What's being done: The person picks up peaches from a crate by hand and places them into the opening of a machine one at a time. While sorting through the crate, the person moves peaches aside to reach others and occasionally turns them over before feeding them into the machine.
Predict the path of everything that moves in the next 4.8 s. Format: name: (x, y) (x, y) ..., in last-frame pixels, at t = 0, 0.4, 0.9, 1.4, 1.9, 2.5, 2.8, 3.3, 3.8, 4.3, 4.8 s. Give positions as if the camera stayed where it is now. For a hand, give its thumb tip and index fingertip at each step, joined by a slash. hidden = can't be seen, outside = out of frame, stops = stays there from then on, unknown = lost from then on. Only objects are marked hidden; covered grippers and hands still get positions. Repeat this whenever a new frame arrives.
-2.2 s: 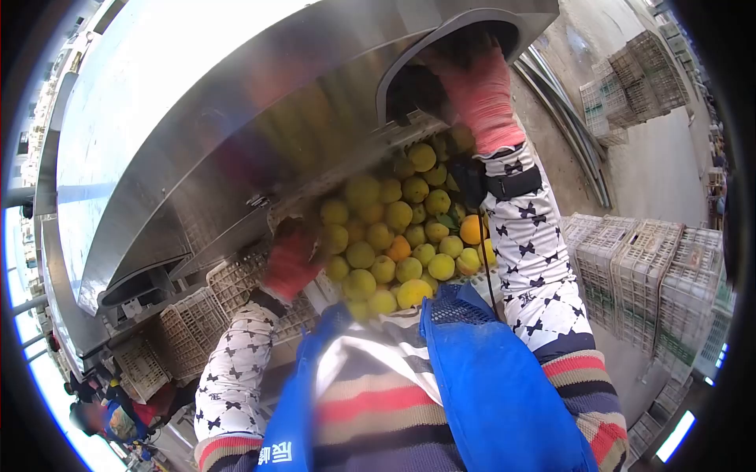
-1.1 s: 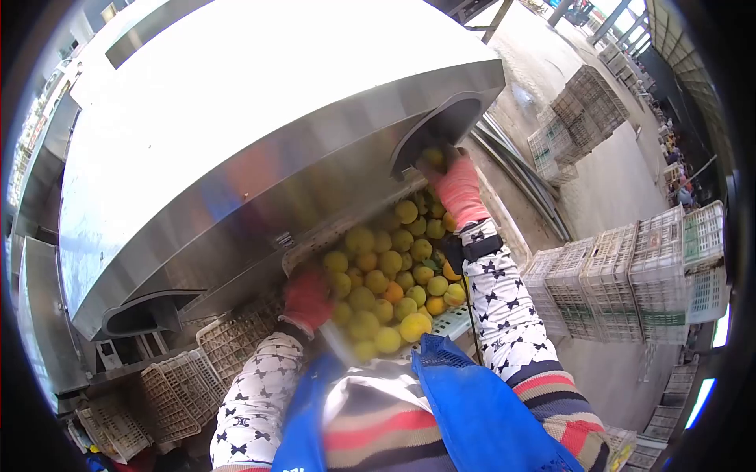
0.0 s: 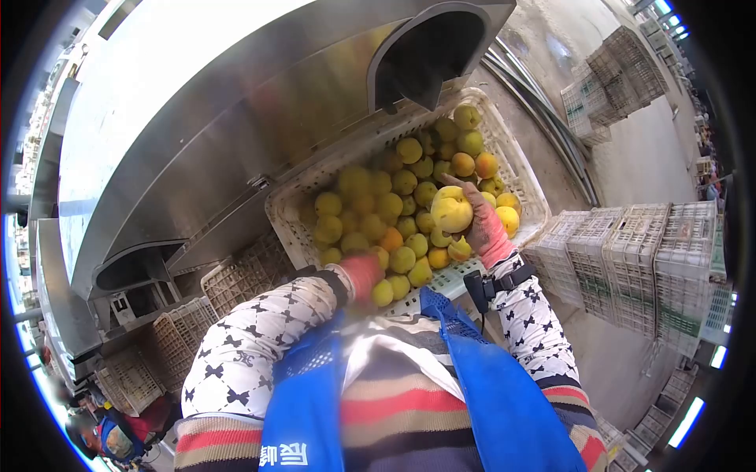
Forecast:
large yellow peach: (451, 210) (435, 89) hidden hidden hidden hidden hidden hidden hidden hidden hidden
golden yellow peach: (506, 221) (506, 221) (506, 221) (474, 190) (429, 79) hidden hidden hidden hidden hidden hidden
yellow-green peach: hidden hidden hidden (410, 192) (378, 139) (411, 139) (430, 94) hidden hidden hidden hidden
yellow peach: (382, 293) (380, 288) (378, 281) (401, 234) (382, 186) (393, 177) (392, 168) (389, 144) (419, 52) hidden hidden
orange peach with leaves: (461, 217) (461, 217) (461, 217) (461, 217) (461, 217) (461, 217) (461, 217) (461, 217) (461, 217) (460, 200) (458, 176)
left hand: (364, 310)/(378, 277) (371, 310)/(384, 287) (379, 306)/(379, 275) (389, 185)/(426, 202) (351, 125)/(400, 132) (419, 157)/(408, 118) (386, 141)/(385, 124) (421, 167)/(410, 141) (404, 185)/(402, 198) (424, 266)/(429, 236) (419, 283)/(431, 259)
right hand: (467, 193)/(444, 185) (423, 90)/(456, 73) (474, 106)/(480, 89) (477, 215)/(470, 171) (416, 104)/(448, 62) (420, 158)/(424, 112) (409, 111)/(439, 74) (393, 176)/(408, 117) (405, 59)/(438, 36) (454, 224)/(453, 219) (461, 230)/(456, 220)

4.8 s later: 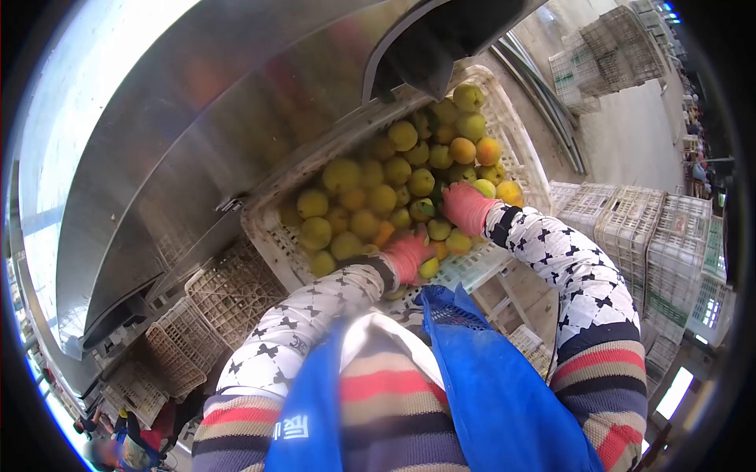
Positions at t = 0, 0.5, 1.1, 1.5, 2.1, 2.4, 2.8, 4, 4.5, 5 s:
orange peach with leaves: (470, 174) (471, 150) hidden hidden hidden hidden hidden hidden hidden hidden
yellow peach: hidden hidden (387, 181) (426, 179) hidden hidden hidden hidden hidden hidden
yellow-green peach: hidden hidden (339, 172) (370, 152) (383, 132) hidden hidden hidden hidden hidden
creased yellow-green peach: hidden hidden (354, 233) (380, 228) (382, 196) (402, 175) (420, 133) (429, 184) hidden hidden
left hand: (418, 284)/(429, 255) (417, 287)/(426, 260) (297, 179)/(371, 163) (325, 160)/(410, 168) (393, 193)/(388, 141) (416, 168)/(402, 125) (391, 134)/(404, 118) (405, 182)/(417, 169) (332, 189)/(330, 180) (333, 213)/(320, 203)
right hand: (461, 224)/(454, 212) (465, 166)/(478, 113) (434, 91)/(471, 32) (435, 212)/(424, 139) (401, 131)/(421, 63) (400, 65)/(422, 27) (409, 152)/(430, 98) (415, 221)/(446, 148) (411, 37)/(414, 3) (343, 190)/(346, 156)

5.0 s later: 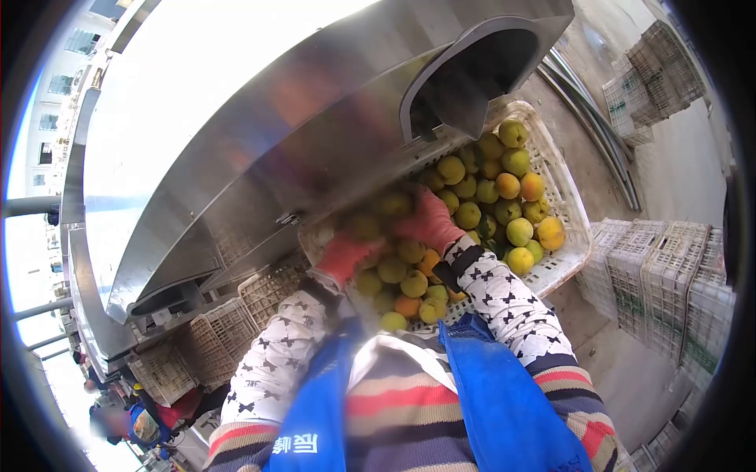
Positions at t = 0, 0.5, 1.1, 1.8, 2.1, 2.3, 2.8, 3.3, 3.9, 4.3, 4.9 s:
large green peach: (396, 205) (484, 145) hidden hidden hidden hidden hidden hidden hidden hidden hidden
yellow peach: (363, 227) (379, 216) (406, 198) hidden hidden hidden hidden hidden hidden hidden hidden
yellow peach: hidden hidden (394, 246) (410, 194) (417, 190) (435, 188) hidden hidden hidden hidden hidden
yellow-green peach: hidden hidden hidden hidden hidden hidden (466, 214) (466, 214) (466, 214) (470, 186) (476, 112)
left hand: (379, 236)/(370, 227) (383, 230)/(360, 222) (383, 201)/(408, 206) (390, 182)/(411, 176) (412, 200)/(415, 176) (420, 195)/(426, 165) (397, 222)/(394, 206) (438, 219)/(419, 197) (433, 238)/(428, 211) (431, 219)/(434, 217) (383, 169)/(435, 182)
right hand: (391, 217)/(396, 186) (503, 147)/(489, 113) (431, 85)/(454, 50) (438, 97)/(462, 63) (411, 207)/(436, 146) (424, 224)/(443, 153) (451, 77)/(471, 55) (450, 188)/(450, 153) (466, 106)/(483, 90) (469, 226)/(472, 209) (456, 130)/(493, 91)

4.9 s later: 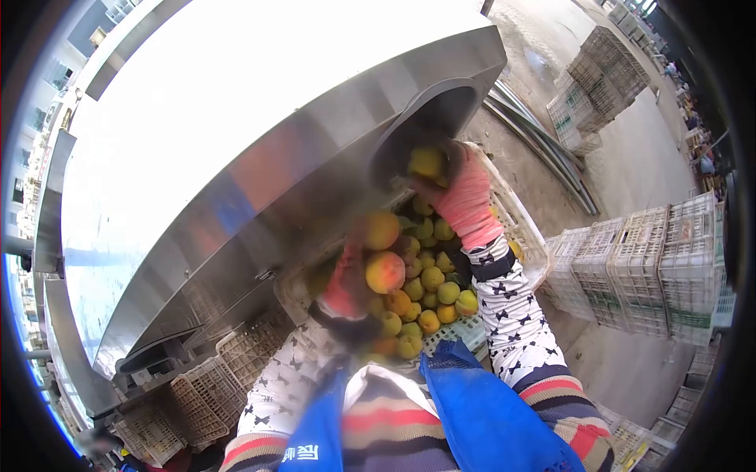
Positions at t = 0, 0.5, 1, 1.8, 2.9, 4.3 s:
yellow-orange peach: (378, 230) (396, 226) (408, 205) hidden hidden hidden
red-blushed peach: (385, 273) (387, 267) (390, 261) (397, 221) hidden hidden
orange peach: (398, 302) (398, 302) (398, 302) (398, 302) (397, 299) (455, 203)
left hand: (351, 222)/(396, 228) (410, 238)/(388, 199) (401, 243)/(392, 208) (394, 235)/(394, 211) (380, 285)/(373, 261) (400, 357)/(403, 329)
right hand: (410, 180)/(440, 141) (407, 247)/(410, 195) (394, 232)/(417, 171) (391, 253)/(393, 192) (407, 309)/(396, 291) (398, 310)/(393, 297)

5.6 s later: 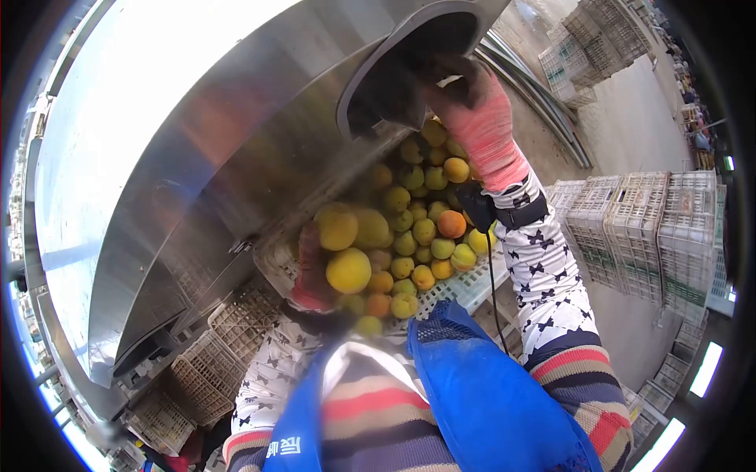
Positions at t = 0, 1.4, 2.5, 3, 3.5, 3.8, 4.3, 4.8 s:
orange peach: (451, 224) (394, 103) hidden hidden hidden hidden hidden hidden
pale green peach: (369, 228) (366, 220) (397, 201) (395, 170) hidden hidden hidden hidden
yellow peach: (335, 227) (329, 223) (344, 213) (336, 189) (356, 188) (384, 169) hidden hidden
golden yellow peach: (348, 270) (346, 270) (362, 259) (355, 240) (366, 235) (386, 233) (371, 205) (392, 178)
left hand: (301, 224)/(364, 225) (304, 225)/(353, 208) (309, 220)/(376, 180) (302, 193)/(373, 174) (344, 197)/(364, 178) (388, 216)/(379, 183) (371, 211)/(359, 170) (348, 176)/(379, 151)
right hand: (422, 92)/(437, 63) (378, 122)/(404, 76) (404, 239)/(398, 164) (399, 206)/(397, 124) (373, 91)/(405, 47) (378, 194)/(397, 138) (379, 150)/(399, 75) (386, 209)/(389, 128)

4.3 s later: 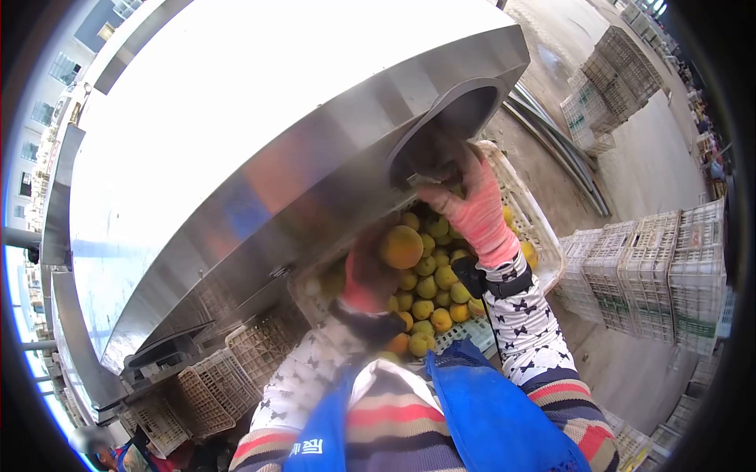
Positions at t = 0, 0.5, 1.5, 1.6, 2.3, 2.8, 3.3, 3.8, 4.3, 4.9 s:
golden yellow peach: (402, 247) (423, 224) hidden hidden hidden hidden hidden hidden hidden hidden
spotted green peach: hidden hidden (420, 245) (420, 245) (456, 207) (429, 151) hidden hidden hidden hidden
yellow-orange peach: hidden hidden (405, 222) (405, 222) (405, 222) (405, 222) (425, 199) (450, 168) hidden hidden
left hand: (401, 252)/(393, 216) (387, 220)/(413, 201) (376, 257)/(381, 255) (385, 252)/(390, 253) (414, 286)/(413, 269) (407, 286)/(407, 258) (405, 288)/(408, 261) (406, 290)/(410, 265) (389, 327)/(393, 298) (407, 325)/(396, 309)
right hand: (413, 200)/(433, 137) (416, 249)/(422, 183) (443, 130)/(452, 105) (465, 173)/(474, 150) (450, 232)/(462, 176) (413, 162)/(420, 137) (403, 232)/(411, 222) (438, 192)/(460, 148) (438, 237)/(436, 217) (480, 221)/(472, 173)

